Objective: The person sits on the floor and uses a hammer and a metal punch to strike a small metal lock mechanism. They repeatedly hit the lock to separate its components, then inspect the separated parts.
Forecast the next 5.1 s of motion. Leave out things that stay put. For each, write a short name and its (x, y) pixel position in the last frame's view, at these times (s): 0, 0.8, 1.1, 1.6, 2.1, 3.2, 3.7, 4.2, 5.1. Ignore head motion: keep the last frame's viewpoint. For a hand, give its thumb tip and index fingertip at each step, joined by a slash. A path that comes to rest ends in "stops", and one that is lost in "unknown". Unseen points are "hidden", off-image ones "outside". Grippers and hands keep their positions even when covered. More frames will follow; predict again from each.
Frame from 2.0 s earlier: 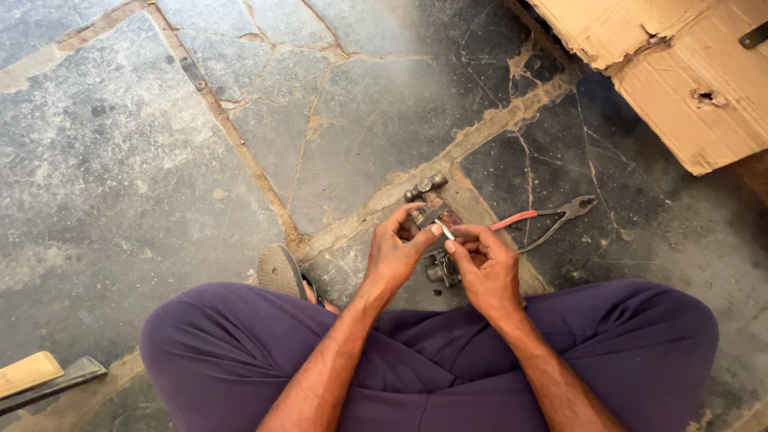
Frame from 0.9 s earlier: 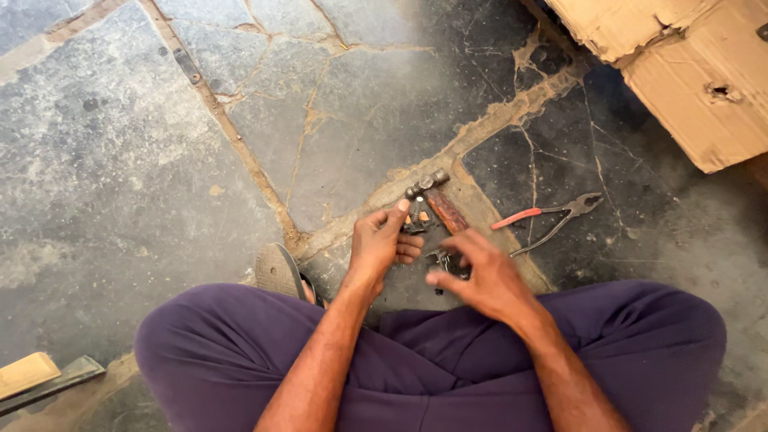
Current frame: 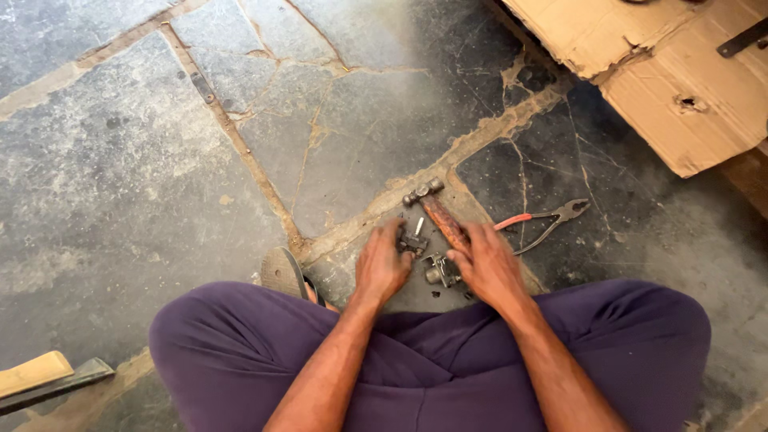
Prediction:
ball-peen hammer with wooden handle: (456, 235) (458, 262) (453, 265) (502, 252) (474, 261) (476, 234) (476, 241) stops
dark lock part with silver pin: (413, 242) (413, 227) (410, 229) (414, 228) stops
silver cylindrical lock housing: (440, 271) (440, 271) (440, 271) (440, 271) (440, 271) (440, 271) (435, 267) (434, 263) (426, 261)
thin metal punch: hidden hidden hidden hidden hidden (386, 238) (383, 235) (372, 232) (396, 218)
left hand: (408, 249)/(399, 221) (417, 243)/(407, 221) (419, 244)/(407, 222) (411, 248)/(406, 212) (410, 237)/(415, 216) (385, 251)/(373, 245) (379, 247)/(369, 240) (384, 248)/(364, 236) (407, 226)/(398, 216)
right hand: (450, 251)/(463, 224) (449, 256)/(455, 233) (445, 260)/(452, 232) (496, 235)/(486, 229) (463, 256)/(468, 234) (460, 246)/(477, 217) (442, 285)/(449, 264) (434, 274)/(445, 252) (413, 280)/(441, 271)

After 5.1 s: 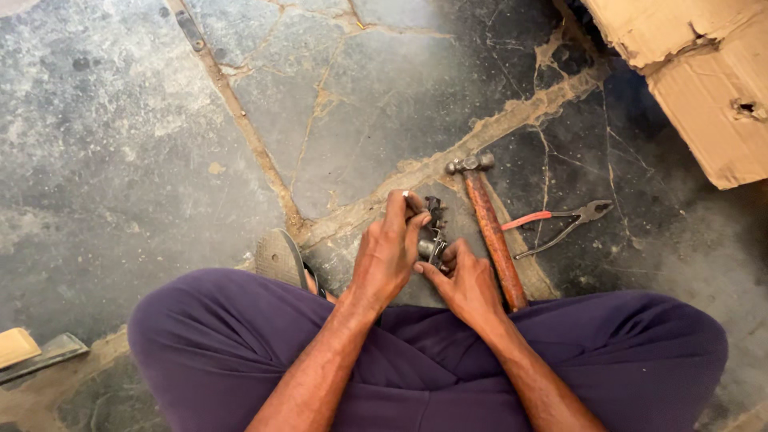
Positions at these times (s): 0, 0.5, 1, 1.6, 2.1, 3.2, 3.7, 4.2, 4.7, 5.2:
thin metal punch: (412, 205) (432, 216) (438, 223) (445, 229) (449, 229) (443, 228) (447, 228) (451, 217) (444, 203) (444, 210)
left hand: (423, 215)/(413, 203) (443, 230)/(433, 215) (447, 234)/(437, 221) (449, 243)/(439, 238) (447, 245)/(439, 237) (449, 242)/(443, 239) (449, 245)/(437, 243) (448, 233)/(441, 229) (441, 218)/(434, 214) (441, 222)/(435, 217)
right hand: (419, 268)/(448, 261) (424, 265)/(433, 267) (421, 268)/(430, 266) (422, 266)/(428, 260) (421, 273)/(428, 262) (419, 269)/(428, 261) (422, 272)/(427, 260) (426, 259)/(428, 247) (473, 225)/(489, 208) (489, 209)/(506, 181)

